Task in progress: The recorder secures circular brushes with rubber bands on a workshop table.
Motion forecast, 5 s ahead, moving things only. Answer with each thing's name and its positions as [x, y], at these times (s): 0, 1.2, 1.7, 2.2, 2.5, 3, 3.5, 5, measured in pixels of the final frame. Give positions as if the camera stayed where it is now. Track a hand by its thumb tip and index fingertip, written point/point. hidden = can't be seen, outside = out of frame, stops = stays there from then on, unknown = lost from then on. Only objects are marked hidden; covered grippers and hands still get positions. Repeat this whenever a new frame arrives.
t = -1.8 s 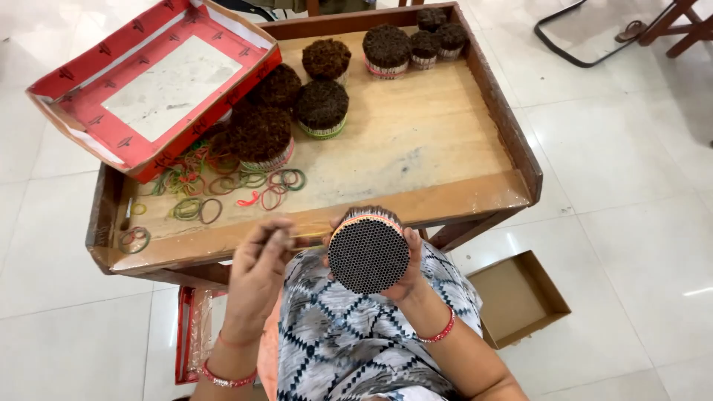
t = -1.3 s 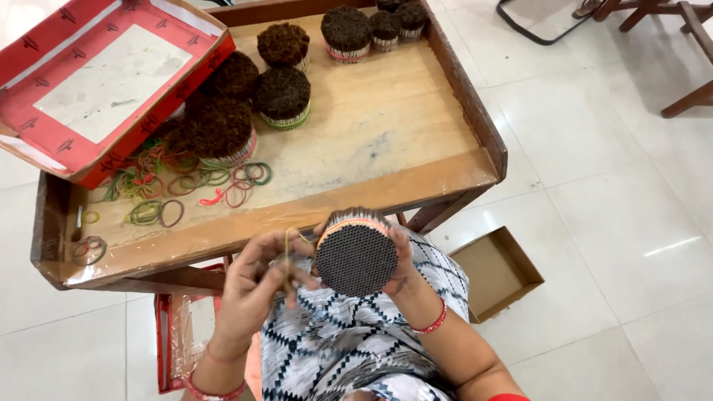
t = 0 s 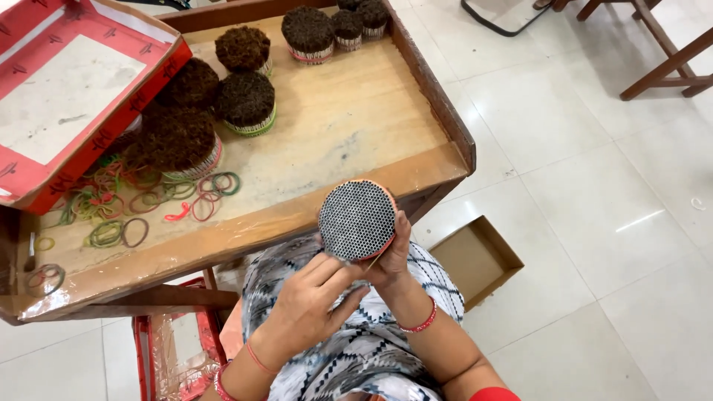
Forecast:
large bristle bundle with orange band: [359, 221] [333, 247] [323, 266] [346, 163] [341, 141] [327, 173] [309, 265] [348, 277]
yellow rubber band: [375, 258] [296, 238] [303, 258] hidden hidden hidden hidden hidden
bright red rubber band: [178, 213] [178, 213] [178, 213] [178, 213] [178, 213] [178, 213] [175, 200] [280, 276]
left hand: [364, 292]/[357, 280] [333, 293]/[289, 213] [304, 263]/[301, 214] [294, 259]/[288, 247] [229, 248]/[223, 240] [186, 213]/[179, 203] [189, 208]/[179, 196] [278, 282]/[278, 248]
right hand: [405, 208]/[360, 183] [342, 321]/[342, 196] [320, 315]/[307, 245] [345, 208]/[326, 130] [336, 176]/[325, 118] [320, 200]/[310, 151] [334, 270]/[275, 238] [386, 271]/[312, 258]

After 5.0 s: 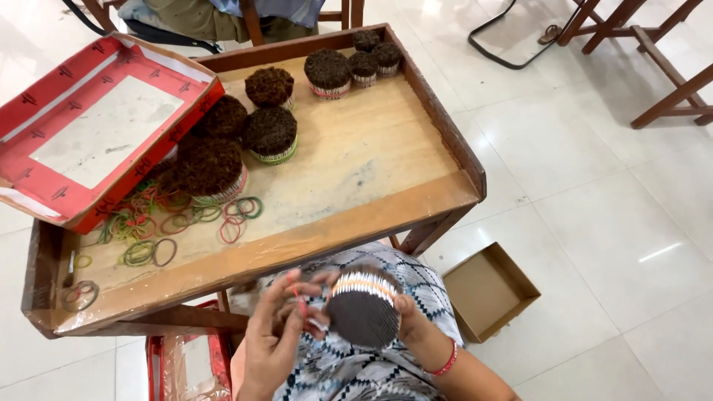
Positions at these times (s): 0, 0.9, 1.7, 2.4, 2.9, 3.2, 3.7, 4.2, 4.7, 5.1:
large bristle bundle with orange band: [365, 305] [388, 309] [390, 303] [367, 285] [384, 270] [384, 261] [427, 219] [375, 269] [352, 274] [338, 297]
bright red rubber band: [301, 303] [310, 285] [346, 313] [359, 254] [385, 311] [392, 299] [337, 294] [291, 273] [322, 271] [318, 280]
left hand: [298, 310]/[298, 276] [349, 307]/[326, 275] [328, 325]/[340, 325] [380, 326]/[363, 250] [382, 322]/[344, 286] [389, 322]/[384, 308] [278, 367]/[284, 366] [313, 296]/[277, 235] [355, 317]/[319, 242] [324, 280]/[323, 247]
right hand: [403, 299]/[330, 286] [424, 320]/[357, 280] [422, 268]/[353, 275] [375, 296]/[359, 251] [417, 263]/[376, 247] [423, 248]/[384, 236] [471, 217]/[414, 190] [426, 287]/[372, 222] [350, 330]/[355, 234] [340, 342]/[326, 274]

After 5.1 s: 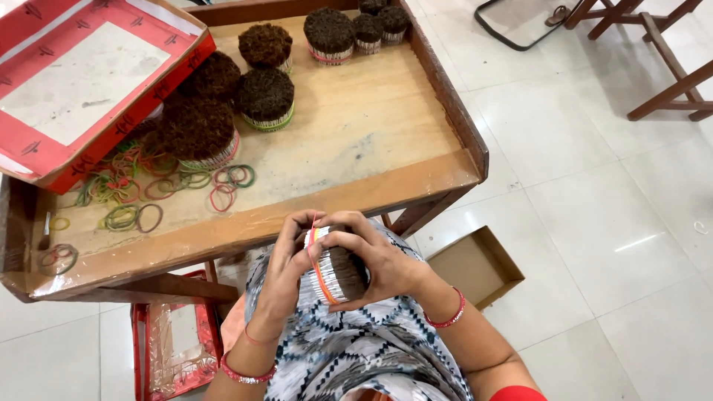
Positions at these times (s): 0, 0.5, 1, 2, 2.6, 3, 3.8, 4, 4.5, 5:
large bristle bundle with orange band: [335, 265] [367, 152] [362, 133] [419, 100] [419, 100] [419, 100] [419, 100] [421, 96] [410, 83] [407, 64]
large bristle bundle with pink band: [330, 36] [330, 36] [330, 36] [329, 40] [322, 13] stops
large bristle bundle with green band: [265, 98] [265, 98] [265, 98] [265, 98] [265, 98] [265, 98] [368, 75] [360, 55] stops
largest brown bristle bundle: [202, 134] [202, 134] [202, 134] [202, 134] [202, 134] [202, 134] [279, 105] [309, 91] stops
bunch of three small bristle bundles: [379, 22] [379, 22] [379, 22] [373, 30] [329, 151] [330, 179] stops
left hand: [319, 249]/[318, 216] [298, 247]/[302, 240] [300, 257]/[299, 250] [339, 71]/[336, 30] [222, 96]/[208, 73] [197, 157]/[167, 125] [280, 137]/[252, 91] [273, 131]/[220, 80] [274, 121]/[231, 68] [326, 216]/[302, 143]
right hand: [331, 311]/[322, 242] [364, 199]/[354, 114] [349, 159]/[352, 113] [363, 69]/[357, 15] [332, 184]/[312, 139] [305, 185]/[309, 114] [353, 106]/[376, 50] [389, 120]/[422, 56] [425, 116]/[430, 70] [364, 222]/[362, 127]

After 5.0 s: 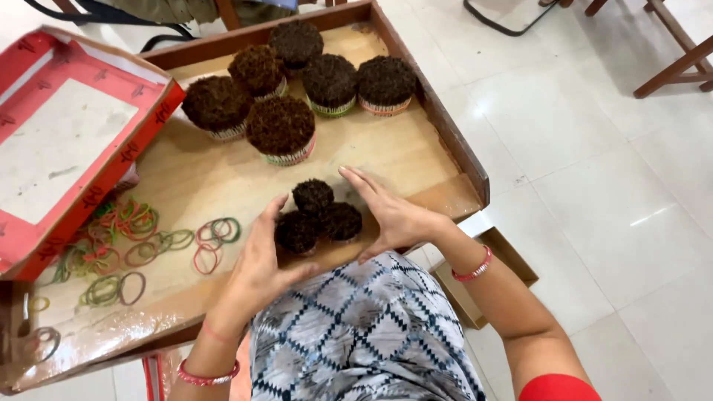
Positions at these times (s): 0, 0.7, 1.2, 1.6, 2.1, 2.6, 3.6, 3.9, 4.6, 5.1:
bunch of three small bristle bundles: [316, 219] [296, 215] [284, 216] [274, 224] [262, 224] [262, 224] [262, 224] [262, 224] [262, 224] [272, 224]
green rubber band: [100, 292] [100, 292] [100, 292] [100, 292] hidden hidden [229, 273] [262, 318] [271, 250] [283, 244]
left hand: [317, 265]/[282, 194] [286, 246]/[243, 196] [270, 238]/[240, 179] [185, 234]/[165, 203] [130, 275]/[127, 267] [128, 278]/[120, 265] [209, 288]/[198, 274] [212, 347]/[201, 326] [217, 226]/[226, 195] [231, 217]/[230, 203]
right hand: [359, 263]/[344, 166] [327, 253]/[306, 166] [294, 252]/[317, 176] [279, 261]/[318, 182] [311, 236]/[337, 185] [318, 237]/[325, 202] [238, 295]/[232, 259] [305, 308]/[298, 292] [320, 236]/[299, 176] [311, 220]/[305, 185]

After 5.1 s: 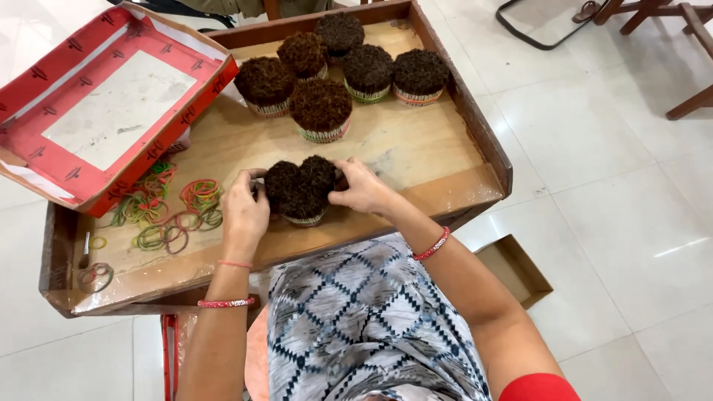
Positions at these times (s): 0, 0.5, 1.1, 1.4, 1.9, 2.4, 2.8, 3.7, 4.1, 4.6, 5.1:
bunch of three small bristle bundles: [301, 189] [303, 183] [311, 181] [310, 189] [292, 196] [297, 199] [295, 200] [340, 241] [356, 240] [364, 228] [366, 214]
green rubber band: [303, 218] [314, 205] [321, 211] [306, 218] [304, 219] hidden hidden [304, 223] [311, 217] [351, 203] [370, 188]
left hand: [260, 185]/[260, 172] [295, 216]/[260, 161] [310, 215]/[258, 160] [296, 219]/[252, 161] [278, 228]/[243, 159] [304, 230]/[253, 165] [297, 234]/[257, 171] [321, 269]/[360, 234] [334, 260]/[357, 235] [346, 276]/[347, 270] [332, 272]/[334, 267]
right hand: [333, 196]/[330, 164] [337, 202]/[342, 173] [336, 210]/[309, 147] [318, 221]/[321, 159] [335, 214]/[323, 174] [317, 233]/[288, 159] [314, 236]/[293, 143] [341, 236]/[322, 212] [353, 233]/[339, 228] [381, 222]/[334, 212] [390, 209]/[335, 196]

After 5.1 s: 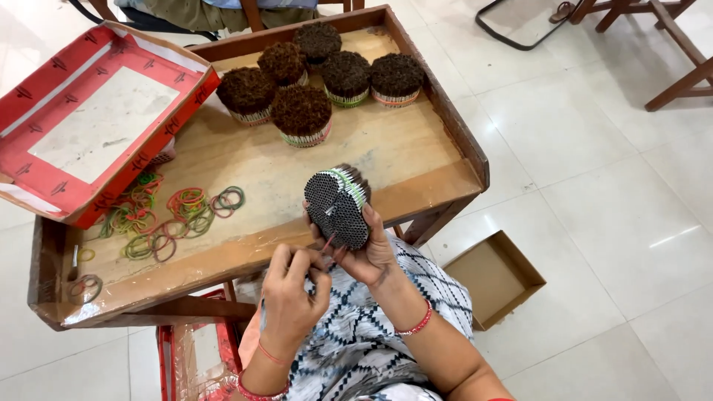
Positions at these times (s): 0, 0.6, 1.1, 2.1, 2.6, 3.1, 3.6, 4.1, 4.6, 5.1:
bunch of three small bristle bundles: [338, 206] [314, 190] [298, 191] [292, 192] [291, 188] [290, 188] [309, 203] [338, 193] [297, 181] [297, 186]
green rubber band: [350, 186] hidden hidden hidden hidden hidden [285, 197] [344, 174] hidden hidden
dark red rubber band: [328, 244] [221, 251] stops
left hand: [316, 269]/[316, 263] [261, 213]/[254, 181] [316, 225]/[259, 159] [303, 227]/[255, 157] [293, 222]/[249, 158] [291, 220]/[245, 157] [294, 235]/[311, 199] [321, 259]/[323, 245] [277, 204]/[259, 160] [301, 222]/[262, 154]
right hand: [369, 205]/[318, 197] [308, 214]/[327, 152] [321, 223]/[323, 167] [311, 220]/[297, 155] [303, 223]/[296, 139] [297, 220]/[292, 144] [320, 215]/[303, 196] [364, 196]/[321, 186] [299, 223]/[333, 149] [311, 220]/[303, 141]

